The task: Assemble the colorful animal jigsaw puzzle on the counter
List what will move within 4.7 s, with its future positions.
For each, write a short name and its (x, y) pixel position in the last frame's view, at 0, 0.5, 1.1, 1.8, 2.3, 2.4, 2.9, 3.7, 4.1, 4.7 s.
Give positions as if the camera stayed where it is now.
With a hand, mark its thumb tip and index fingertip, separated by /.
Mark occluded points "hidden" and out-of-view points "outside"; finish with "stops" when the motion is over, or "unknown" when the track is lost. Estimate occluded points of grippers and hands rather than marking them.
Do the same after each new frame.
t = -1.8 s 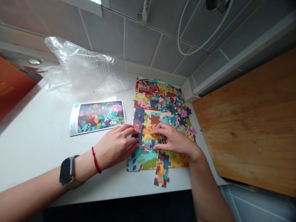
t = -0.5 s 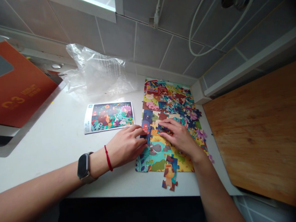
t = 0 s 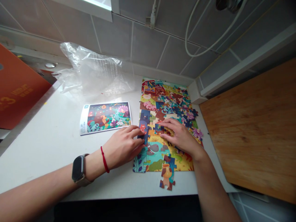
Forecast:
right hand: (162, 133)/(156, 125) (161, 133)/(156, 126) (169, 128)/(169, 133) (172, 120)/(170, 124) (168, 122)/(166, 126) (167, 123)/(166, 126) (165, 123)/(164, 126) (182, 117)/(170, 127) (213, 116)/(201, 118) (220, 109)/(210, 107)

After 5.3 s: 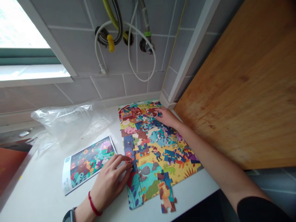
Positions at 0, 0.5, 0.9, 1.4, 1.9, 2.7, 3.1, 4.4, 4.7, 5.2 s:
brown jigsaw piece with teal edge: (159, 115) (154, 109) (141, 139) (131, 157) (130, 156) (134, 161) (134, 162) (131, 164) stops
left hand: (129, 168)/(134, 167) (128, 168)/(133, 169) (123, 165)/(126, 162) (125, 161)/(124, 166) (128, 159)/(126, 165) (130, 162)/(128, 167) (131, 164)/(129, 168) (135, 169)/(132, 173) (135, 170)/(131, 174) (135, 167)/(132, 175)
right hand: (155, 117)/(153, 111) (151, 110)/(152, 109) (144, 136)/(146, 140) (136, 151)/(135, 155) (146, 155)/(139, 144) (140, 145)/(140, 143) (139, 144)/(141, 142) (137, 148)/(138, 146) (136, 148)/(137, 147) (138, 145)/(138, 144)

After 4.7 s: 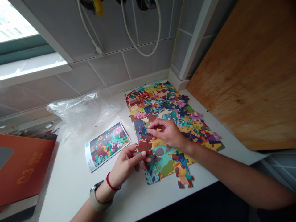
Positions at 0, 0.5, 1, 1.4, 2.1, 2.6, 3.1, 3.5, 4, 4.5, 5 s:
brown jigsaw piece with teal edge: (145, 148) (146, 147) (150, 158) (149, 157) (140, 143) (140, 144) (148, 149) (147, 150) (144, 146) stops
left hand: (149, 152)/(145, 156) (149, 149)/(147, 156) (152, 159)/(147, 167) (147, 153)/(140, 160) (140, 145)/(132, 139) (139, 144)/(130, 145) (147, 150)/(136, 150) (148, 150)/(137, 150) (142, 144)/(136, 145) (143, 146)/(134, 148) (145, 146)/(136, 148)
right hand: (147, 132)/(148, 130) (149, 128)/(149, 127) (144, 138)/(145, 135) (146, 135)/(148, 132) (150, 129)/(148, 123) (150, 129)/(148, 122) (148, 132)/(148, 131) (148, 132)/(148, 131) (149, 130)/(149, 126) stops

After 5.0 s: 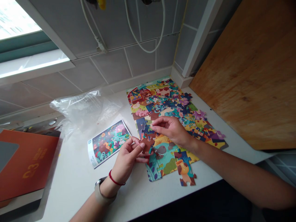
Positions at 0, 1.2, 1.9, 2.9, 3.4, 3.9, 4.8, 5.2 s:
brown jigsaw piece with teal edge: (148, 146) (141, 139) (145, 140) (141, 145) (145, 148) (147, 147) (162, 150) (162, 152)
left hand: (147, 144)/(138, 145) (141, 139)/(135, 141) (142, 143)/(143, 133) (138, 142)/(143, 135) (143, 145)/(144, 135) (144, 146)/(142, 137) (141, 148)/(148, 145) (144, 152)/(149, 154)
right hand: (151, 129)/(152, 126) (151, 128)/(153, 126) (151, 127)/(153, 125) (157, 123)/(155, 121) (160, 121)/(158, 119) (154, 152)/(143, 141) (166, 155)/(164, 146) (166, 160)/(164, 148)

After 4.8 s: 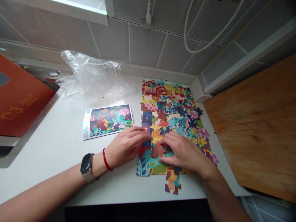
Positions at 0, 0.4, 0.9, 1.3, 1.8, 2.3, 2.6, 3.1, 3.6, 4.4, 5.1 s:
brown jigsaw piece with teal edge: (158, 150) (157, 152) (156, 151) (156, 151) (156, 152) (157, 152) (158, 150) (157, 140) stops
left hand: (142, 140)/(150, 140) (142, 145)/(146, 149) (140, 150)/(147, 155) (140, 151)/(147, 155) (141, 150)/(146, 154) (140, 151)/(146, 154) (139, 147)/(147, 151) (142, 147)/(147, 150) (142, 147)/(147, 150) (142, 146)/(146, 150) (139, 146)/(146, 150)
right hand: (161, 156)/(162, 148) (159, 161)/(162, 149) (155, 159)/(156, 146) (154, 157)/(154, 147) (155, 155)/(156, 151) (155, 159)/(154, 148) (158, 154)/(156, 148) (155, 145)/(153, 135) (155, 143)/(153, 134) (155, 144)/(154, 130) (159, 145)/(158, 134)

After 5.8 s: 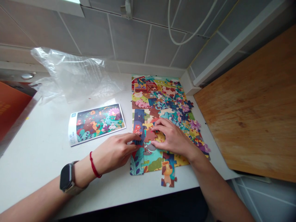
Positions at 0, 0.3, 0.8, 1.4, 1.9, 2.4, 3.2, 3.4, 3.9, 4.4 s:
brown jigsaw piece with teal edge: (150, 136) (150, 135) (150, 135) (150, 136) (154, 134) (150, 149) (163, 133) (172, 123) (173, 121) hidden
right hand: (154, 140)/(152, 133) (153, 140)/(152, 133) (153, 141)/(152, 133) (153, 141)/(152, 133) (157, 140)/(153, 130) (154, 154)/(149, 149) (164, 138)/(159, 127) (171, 127)/(169, 117) (171, 125)/(169, 114) (160, 131)/(159, 124)

